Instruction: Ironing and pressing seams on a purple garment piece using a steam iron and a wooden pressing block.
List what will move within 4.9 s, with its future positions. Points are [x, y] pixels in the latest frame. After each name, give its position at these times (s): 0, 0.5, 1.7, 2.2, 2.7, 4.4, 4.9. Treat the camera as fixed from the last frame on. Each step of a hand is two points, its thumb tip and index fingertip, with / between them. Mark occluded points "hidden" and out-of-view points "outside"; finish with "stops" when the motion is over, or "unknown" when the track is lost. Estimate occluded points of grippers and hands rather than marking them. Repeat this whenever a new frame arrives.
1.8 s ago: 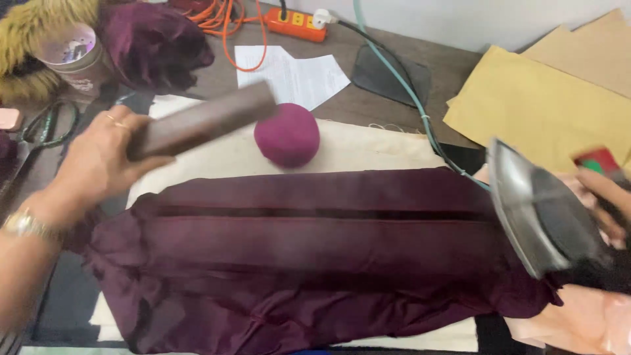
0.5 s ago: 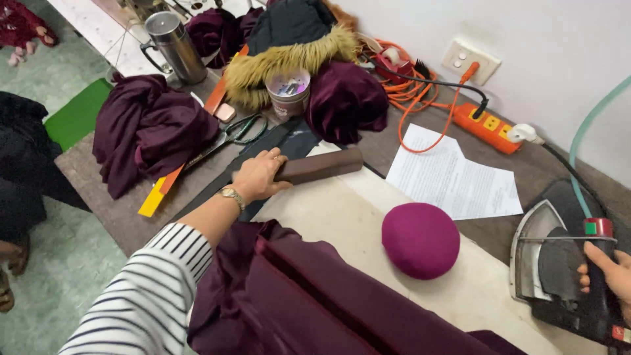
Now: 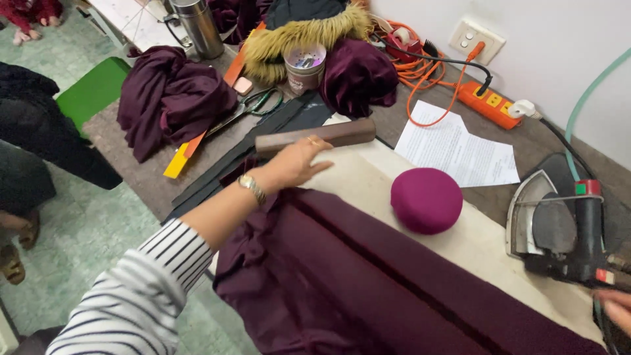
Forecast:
wooden pressing block: [315, 137] [332, 147] stops
purple garment piece: [380, 286] [423, 316] [409, 332] [382, 295] [411, 280] [409, 278] [410, 252]
left hand: [330, 164]/[331, 148] [320, 233]/[327, 214] [282, 170]/[281, 167] unknown

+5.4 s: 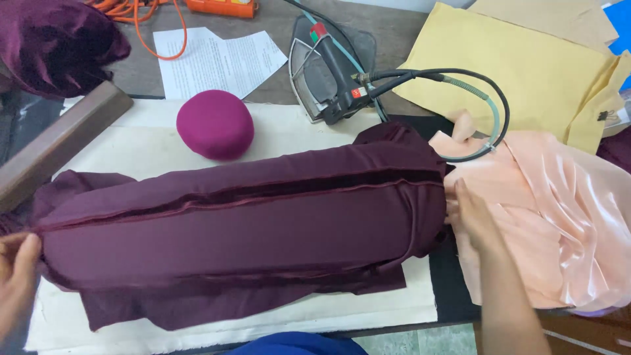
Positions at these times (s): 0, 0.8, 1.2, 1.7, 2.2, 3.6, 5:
purple garment piece: [242, 227] [248, 220] [251, 216] [251, 212] [250, 213] [273, 216] [271, 218]
left hand: [32, 242]/[35, 242] [31, 199]/[30, 217] [35, 197]/[33, 216] [25, 209]/[24, 226] [44, 186]/[34, 220] [83, 256]/[72, 255] [113, 200]/[100, 189]
right hand: [457, 178]/[436, 187] [461, 174]/[454, 197] [452, 173]/[446, 199] [462, 183]/[470, 202] [417, 144]/[406, 159] [422, 151]/[419, 143] [398, 183]/[401, 155]

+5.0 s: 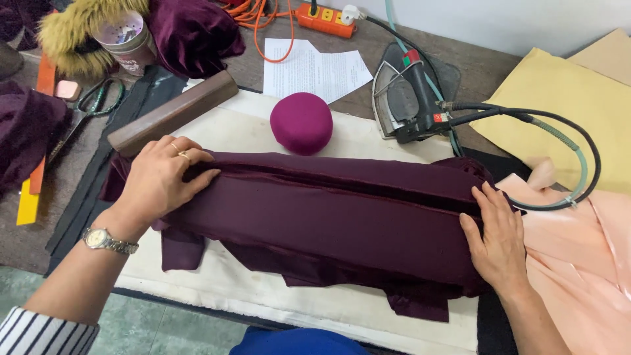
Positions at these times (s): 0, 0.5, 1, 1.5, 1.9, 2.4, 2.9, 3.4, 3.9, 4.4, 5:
steam iron: [411, 99] [411, 99] [411, 99] [411, 99] [411, 99] [410, 100] [520, 114] [510, 224] [424, 210] [329, 201] [203, 179]
purple garment piece: [325, 222] [320, 222] [319, 221] [318, 218] [309, 224] stops
left hand: [214, 170]/[207, 159] [167, 162]/[171, 159] [161, 152]/[162, 162] [159, 145]/[165, 145] [263, 191]/[270, 158] [267, 192]/[272, 153] [330, 204]/[333, 164] [323, 216]/[317, 176] [241, 197]/[231, 164] [180, 188]/[176, 163] [101, 178]/[113, 162]
right hand: [466, 216]/[473, 190] [465, 218]/[473, 190] [463, 215]/[471, 188] [468, 214]/[473, 189] [486, 153]/[487, 137] [406, 65]/[411, 79] [529, 69]/[549, 97] [522, 211]/[530, 217] [418, 196]/[460, 212] [300, 181]/[349, 194] [136, 160]/[202, 154]

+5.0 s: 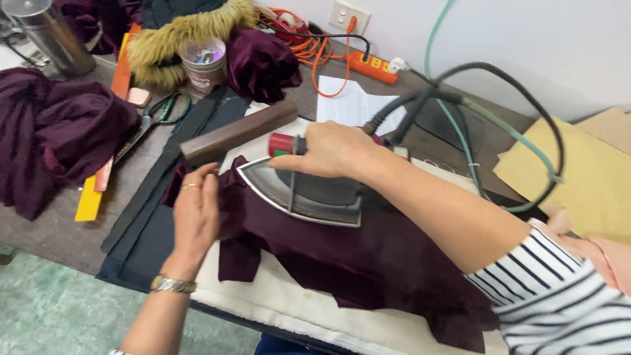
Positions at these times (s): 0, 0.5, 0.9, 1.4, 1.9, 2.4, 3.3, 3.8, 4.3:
steam iron: [308, 187] [444, 226] [566, 256] [477, 138] [443, 133] stops
wooden pressing block: [239, 132] [239, 132] [239, 132] [239, 132] [236, 133] [237, 129] [448, 214] [413, 193] [242, 125]
left hand: [210, 177]/[217, 164] [204, 204]/[207, 189] [250, 208]/[249, 191] [219, 240]/[213, 222] [214, 160]/[203, 142] [244, 141]/[229, 124] [444, 231]/[459, 198] [405, 210]/[416, 180] [235, 141]/[227, 117]
right hand: [274, 164]/[317, 165] [421, 204]/[480, 208] [553, 213]/[603, 240] [472, 115]/[482, 123] [452, 120]/[461, 120] [523, 221]/[532, 210] [553, 243]/[554, 232] [544, 245]/[543, 238] [550, 295]/[545, 279]

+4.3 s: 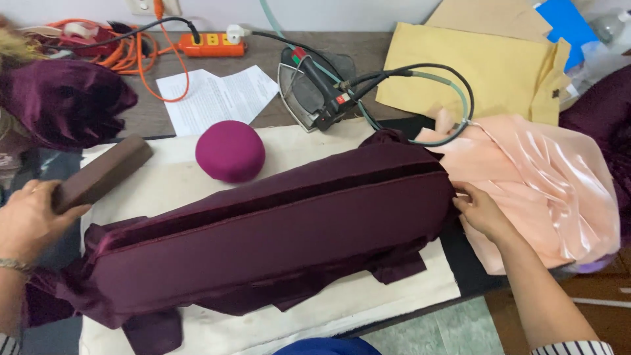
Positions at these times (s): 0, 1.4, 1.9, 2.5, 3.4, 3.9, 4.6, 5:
wooden pressing block: [87, 185] [71, 204] stops
purple garment piece: [266, 237] [289, 231] [282, 225] [304, 199] [285, 227] [305, 223] [278, 231] [288, 228]
right hand: [454, 199]/[447, 185] [551, 126]/[566, 146] [496, 141]/[487, 140] [533, 57]/[543, 43] [449, 154]/[430, 173] [442, 150]/[422, 167] [449, 177]/[467, 197] [439, 145]/[432, 144]

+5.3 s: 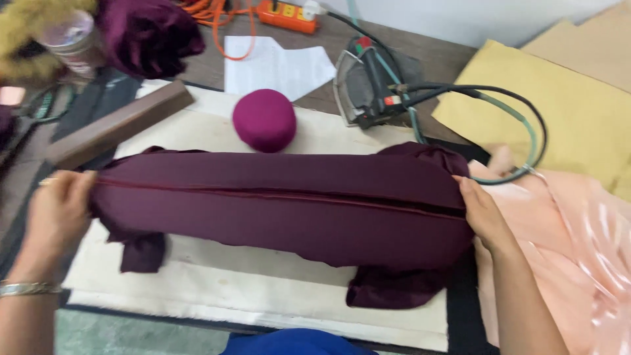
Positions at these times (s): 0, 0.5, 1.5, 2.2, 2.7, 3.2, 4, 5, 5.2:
steam iron: [370, 84] [370, 84] [363, 83] [397, 81] [509, 195] [488, 228] [334, 209] [138, 198] [194, 206]
purple garment piece: [286, 209] [299, 208] [286, 208] stops
left hand: [92, 175]/[90, 197] [126, 167]/[124, 160] [111, 190]/[109, 169] [108, 186]/[103, 164] [201, 194]/[209, 174] [212, 197]/[217, 174] [142, 196]/[138, 174] [113, 150]/[100, 122] [112, 149]/[98, 122]
right hand: [465, 180]/[449, 179] [477, 197]/[474, 184] [367, 66]/[372, 75] [400, 41]/[416, 68] [528, 172]/[570, 192] [490, 217]/[499, 228] [314, 198]/[360, 201] [104, 190]/[176, 183] [180, 190]/[237, 197]

